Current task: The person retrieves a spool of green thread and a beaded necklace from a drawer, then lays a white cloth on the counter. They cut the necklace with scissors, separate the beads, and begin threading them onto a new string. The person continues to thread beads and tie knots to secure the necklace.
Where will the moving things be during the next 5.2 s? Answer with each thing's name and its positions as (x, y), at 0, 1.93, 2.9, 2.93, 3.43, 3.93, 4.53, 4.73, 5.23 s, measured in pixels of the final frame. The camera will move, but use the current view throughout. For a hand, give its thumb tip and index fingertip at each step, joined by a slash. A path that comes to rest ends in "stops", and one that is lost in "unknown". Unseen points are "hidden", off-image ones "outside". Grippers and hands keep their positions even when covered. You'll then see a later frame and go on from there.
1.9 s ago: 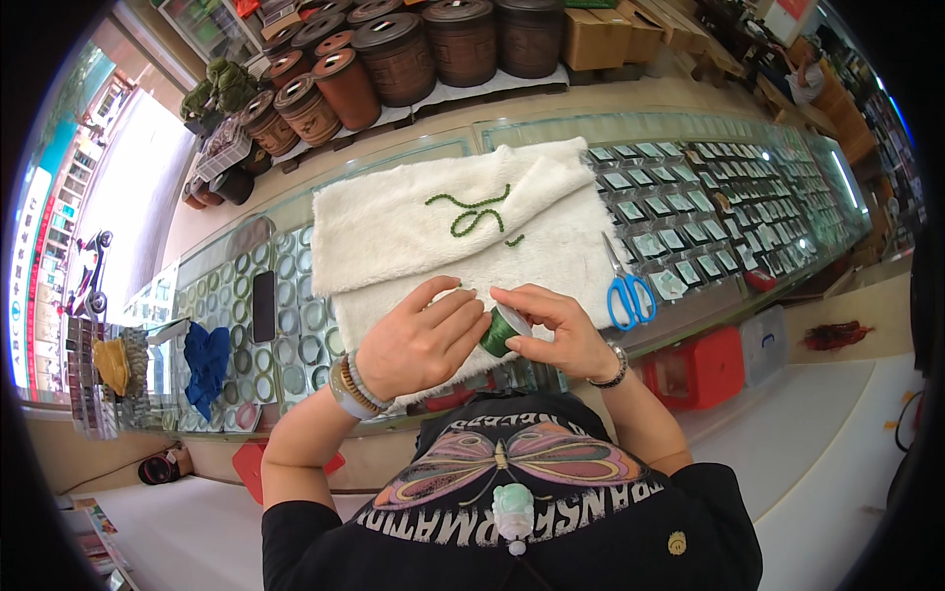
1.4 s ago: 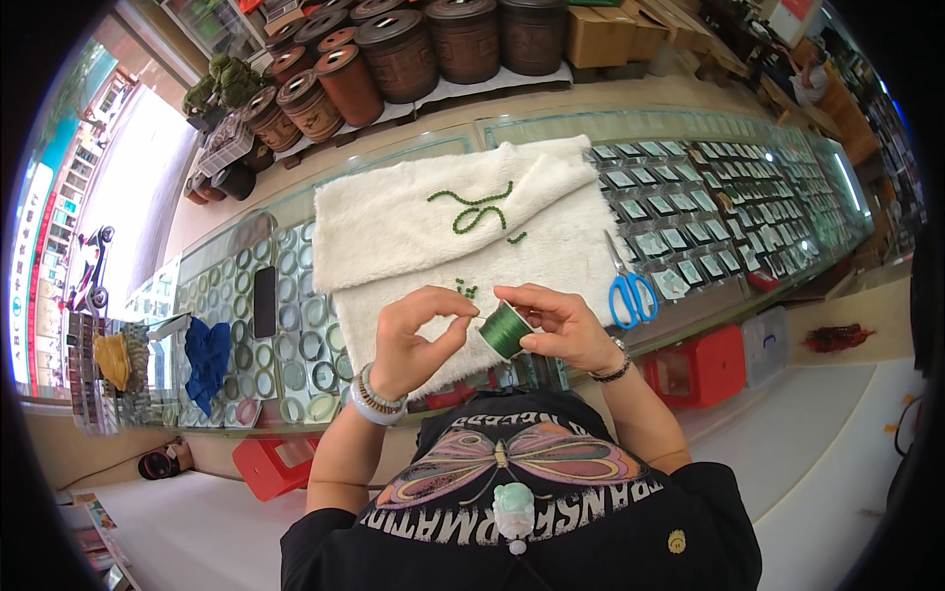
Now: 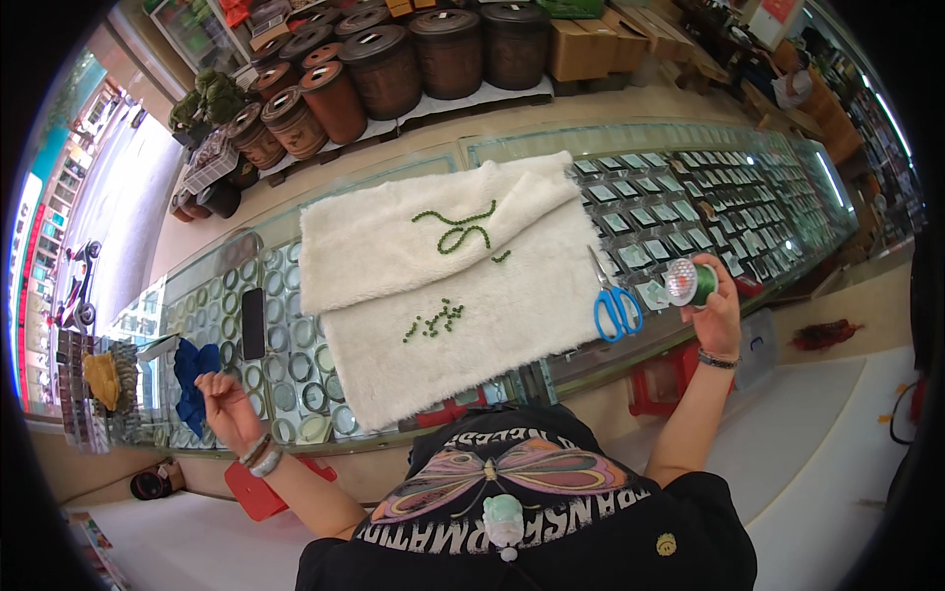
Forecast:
spool of green thread: (690, 282) hidden (568, 252) stops
thin green thread strand: hidden (320, 350) (581, 92) (581, 93) (557, 61) (545, 114) (439, 54) (455, 93) (509, 133)
left hand: (201, 387)/(199, 384) (55, 246)/(49, 214) (452, 145)/(460, 138) (446, 129)/(458, 119) (524, 18)/(536, 5) outside (342, 58)/(360, 53) (414, 127)/(426, 126) (502, 174)/(512, 174)
right hand: (708, 295)/(694, 257) (248, 343)/(186, 227) outside outside outside (508, 11)/outside (499, 58)/(481, 34) (501, 62)/(481, 39) (509, 55)/(494, 39)

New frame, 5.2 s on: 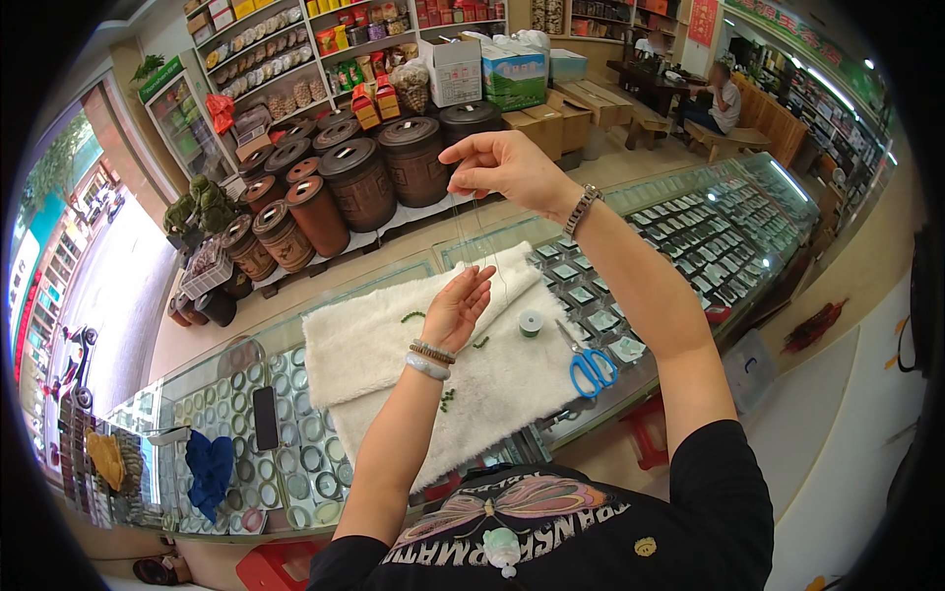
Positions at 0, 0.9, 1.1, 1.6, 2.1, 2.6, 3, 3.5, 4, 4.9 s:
thin green thread strand: (467, 236) (463, 253) (473, 275) (477, 274) (415, 255) (401, 247) (407, 255) (412, 258) (439, 275) (415, 228)
left hand: (469, 271)/(477, 269) (430, 225)/(441, 204) (437, 222)/(464, 216) (446, 222)/(468, 228) (413, 213)/(433, 210) (390, 212)/(408, 215) (368, 208)/(385, 207) (363, 210)/(380, 207) (413, 225)/(429, 231) (397, 219)/(398, 230)
right hand: (455, 178)/(443, 165) (442, 211)/(425, 196) (443, 206)/(424, 192) (445, 205)/(423, 190) (447, 228)/(415, 244) (407, 260)/(399, 279) (424, 274)/(423, 294) (432, 280)/(432, 298) (432, 257)/(425, 238) (437, 235)/(435, 232)

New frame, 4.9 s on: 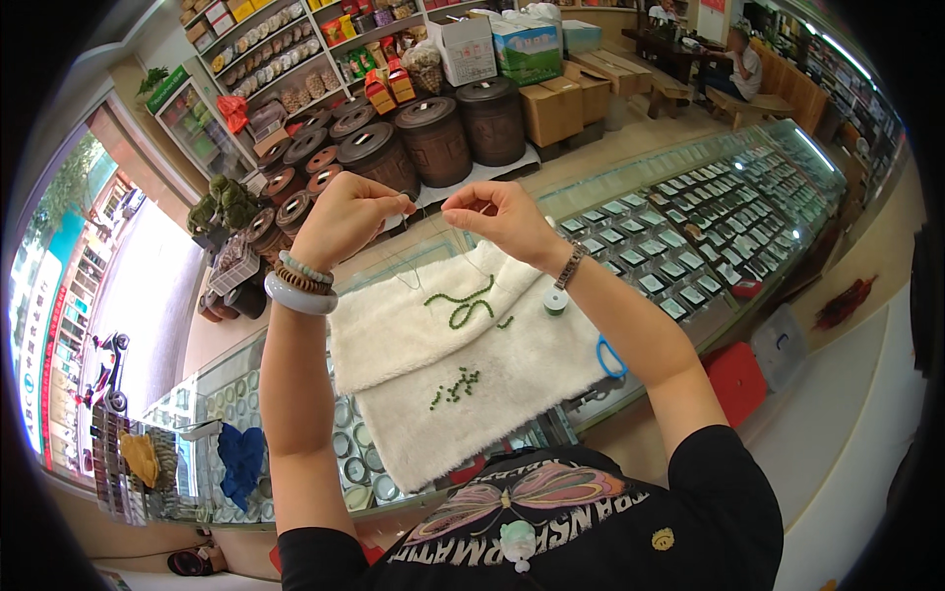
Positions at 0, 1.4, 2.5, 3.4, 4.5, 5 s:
thin green thread strand: (424, 211) (414, 218) (419, 210) (497, 167) (506, 140) (494, 194)
left hand: (404, 204)/(406, 215) (388, 189)/(396, 209) (403, 194)/(411, 211) (496, 181)/(520, 180) (515, 170)/(535, 174) (494, 159)/(516, 158)
right hand: (446, 216)/(446, 213) (449, 197)/(431, 199) (432, 204)/(420, 195) (479, 125)/(466, 112) (493, 101)/(482, 85) (517, 101)/(509, 119)

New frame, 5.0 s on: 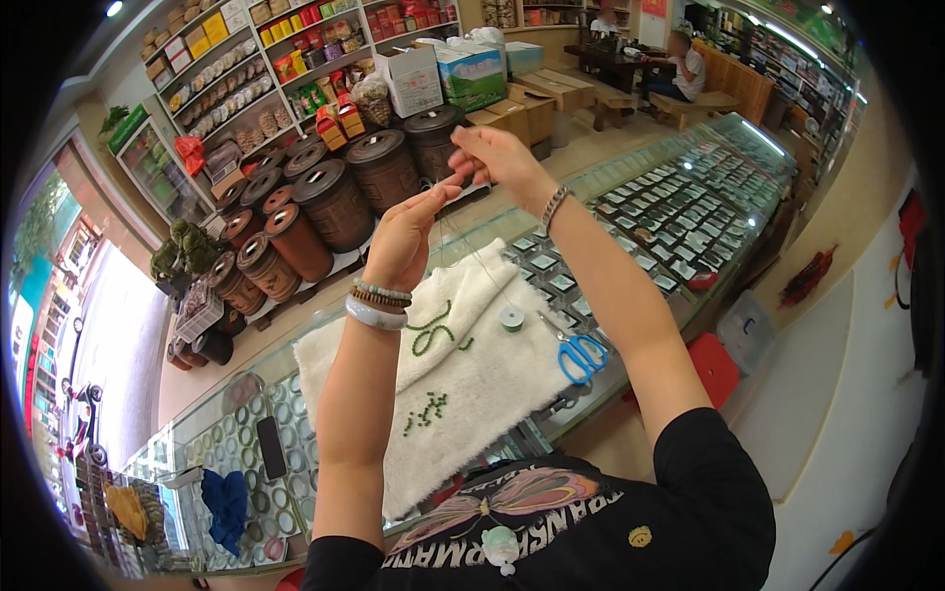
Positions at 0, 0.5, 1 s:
thin green thread strand: (442, 222) (401, 232) (408, 245)
left hand: (438, 188)/(459, 185) (399, 196)/(416, 195) (382, 192)/(397, 192)
right hand: (457, 130)/(451, 148) (415, 225)/(404, 243) (414, 255)/(410, 272)

